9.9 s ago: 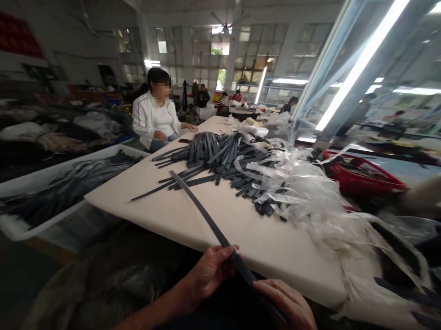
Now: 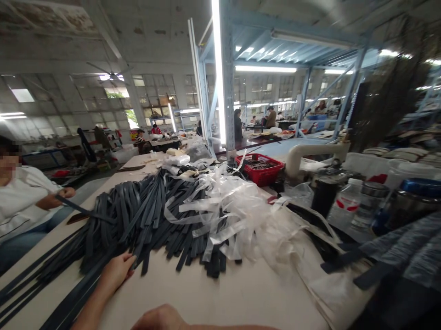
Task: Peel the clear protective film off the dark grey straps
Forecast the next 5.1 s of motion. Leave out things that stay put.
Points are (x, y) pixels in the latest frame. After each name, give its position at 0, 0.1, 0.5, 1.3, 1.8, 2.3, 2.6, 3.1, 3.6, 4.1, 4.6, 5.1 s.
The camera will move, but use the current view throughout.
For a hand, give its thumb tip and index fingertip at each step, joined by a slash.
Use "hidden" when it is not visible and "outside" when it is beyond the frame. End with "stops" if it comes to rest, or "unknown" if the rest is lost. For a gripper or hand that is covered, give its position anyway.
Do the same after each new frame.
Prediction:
dark grey strap: hidden hidden (128, 271) (149, 291) (153, 286) (157, 282) (159, 282) (153, 273) (146, 311) (162, 277) (162, 278) (154, 282)
clear plastic film sleeve: hidden hidden hidden hidden (175, 221) (122, 215) (96, 214) (111, 265) (129, 273) (159, 253) (157, 250) (132, 267)
left hand: (135, 254)/(137, 259) (132, 254)/(136, 261) (116, 260)/(117, 264) (136, 271)/(137, 273) (169, 210)/(171, 212) (93, 213)/(93, 216) (107, 171)/(111, 159) (94, 278)/(81, 293) outside outside outside outside

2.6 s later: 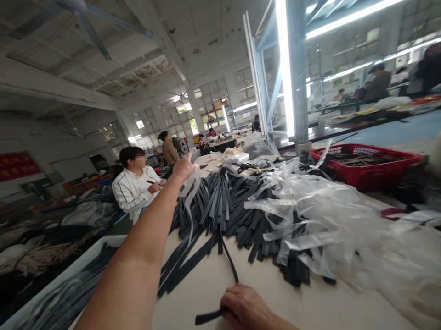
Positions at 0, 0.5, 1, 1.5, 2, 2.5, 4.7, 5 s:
dark grey strap: (233, 268) (230, 257) (231, 286) (241, 263) (241, 264) (235, 264) outside outside
clear plastic film sleeve: (188, 200) (200, 240) (215, 249) (235, 241) (233, 239) (216, 245) (160, 314) (175, 316)
left hand: (193, 169)/(195, 161) (192, 245)/(186, 252) (229, 303)/(230, 303) (234, 329)/(235, 326) outside (193, 306)/(192, 315) outside outside
right hand: (225, 314)/(223, 313) (227, 291)/(225, 294) (228, 286)/(224, 288) (236, 263)/(233, 264) (238, 264)/(232, 265) (233, 270)/(230, 271) outside outside

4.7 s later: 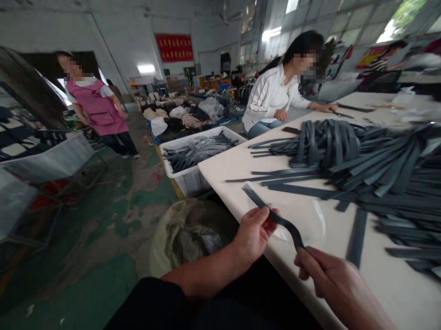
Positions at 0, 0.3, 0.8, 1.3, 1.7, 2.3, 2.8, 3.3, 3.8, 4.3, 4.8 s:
dark grey strap: (296, 237) (291, 268) (306, 295) (312, 294) (311, 298) (252, 286) (281, 327) (257, 282) (266, 289) (266, 283) (271, 294)
clear plastic film sleeve: (314, 209) (310, 219) (344, 248) (360, 255) (353, 249) (190, 181) (230, 232) (238, 241) (253, 258) (254, 256) (247, 251)
left hand: (268, 209)/(269, 210) (265, 214)/(266, 215) (270, 233)/(276, 234) (302, 273)/(312, 286) (291, 249)/(291, 253) (185, 199)/(185, 203) (236, 246)/(235, 248) (247, 258)/(245, 261) (255, 271)/(254, 272) (258, 267)/(255, 268) (250, 255)/(245, 256)
right hand: (304, 263)/(310, 290) (293, 274)/(295, 297) (314, 308)/outside (315, 301)/(311, 328) (319, 304)/(314, 328) (262, 303)/(256, 314) outside (264, 290)/(269, 312) (271, 300)/(276, 325) (270, 297)/(274, 320) (276, 310)/outside

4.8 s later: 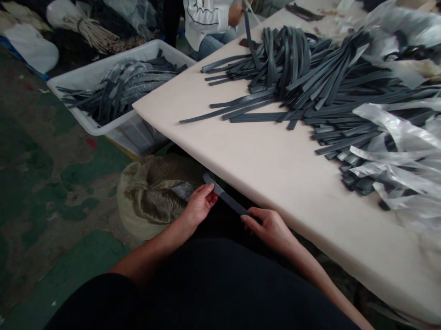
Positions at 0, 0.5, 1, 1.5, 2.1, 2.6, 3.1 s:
dark grey strap: (236, 206) (238, 206) (249, 220) (247, 216) (243, 211) (195, 222) (260, 210)
clear plastic film sleeve: (212, 183) (216, 185) (221, 189) (220, 191) (236, 201) (166, 191) (257, 207)
left hand: (216, 185)/(212, 187) (219, 187)/(215, 189) (225, 192)/(222, 194) (224, 195)/(222, 196) (236, 205)/(243, 203) (142, 163)/(147, 156) (239, 209)/(240, 211)
right hand: (241, 215)/(245, 226) (240, 217)/(236, 205) (274, 240)/(257, 235) (266, 229)/(251, 229) (257, 229)/(246, 229) (265, 238)/(255, 243) (306, 173)/(287, 166)

